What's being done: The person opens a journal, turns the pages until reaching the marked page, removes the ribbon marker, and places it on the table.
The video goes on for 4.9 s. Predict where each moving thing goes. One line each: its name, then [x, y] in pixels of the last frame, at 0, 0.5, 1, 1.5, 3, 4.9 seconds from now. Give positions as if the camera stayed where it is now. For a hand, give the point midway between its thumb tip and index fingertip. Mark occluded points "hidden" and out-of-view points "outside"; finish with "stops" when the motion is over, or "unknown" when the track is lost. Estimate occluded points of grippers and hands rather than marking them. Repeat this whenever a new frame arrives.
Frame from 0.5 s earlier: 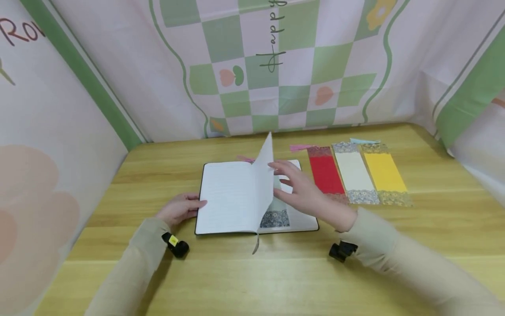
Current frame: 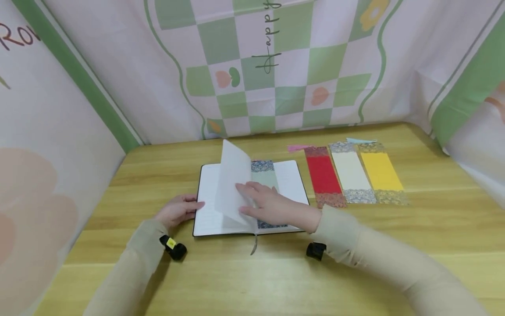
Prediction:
right hand: [249, 197] [245, 211] [247, 207] [289, 170] [283, 176] unknown

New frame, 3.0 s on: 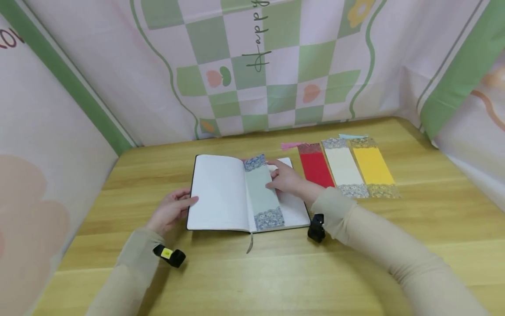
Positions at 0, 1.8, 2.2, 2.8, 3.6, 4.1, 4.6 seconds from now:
black journal with white pages: [247, 194] [247, 194] [248, 194] [248, 192] [260, 191] [271, 190] [276, 190]
pale green bookmark with blue patterned ends: [263, 192] hidden [407, 165] stops
left hand: [209, 196] [209, 196] [210, 196] [211, 190] [244, 174] [273, 192] [277, 210]

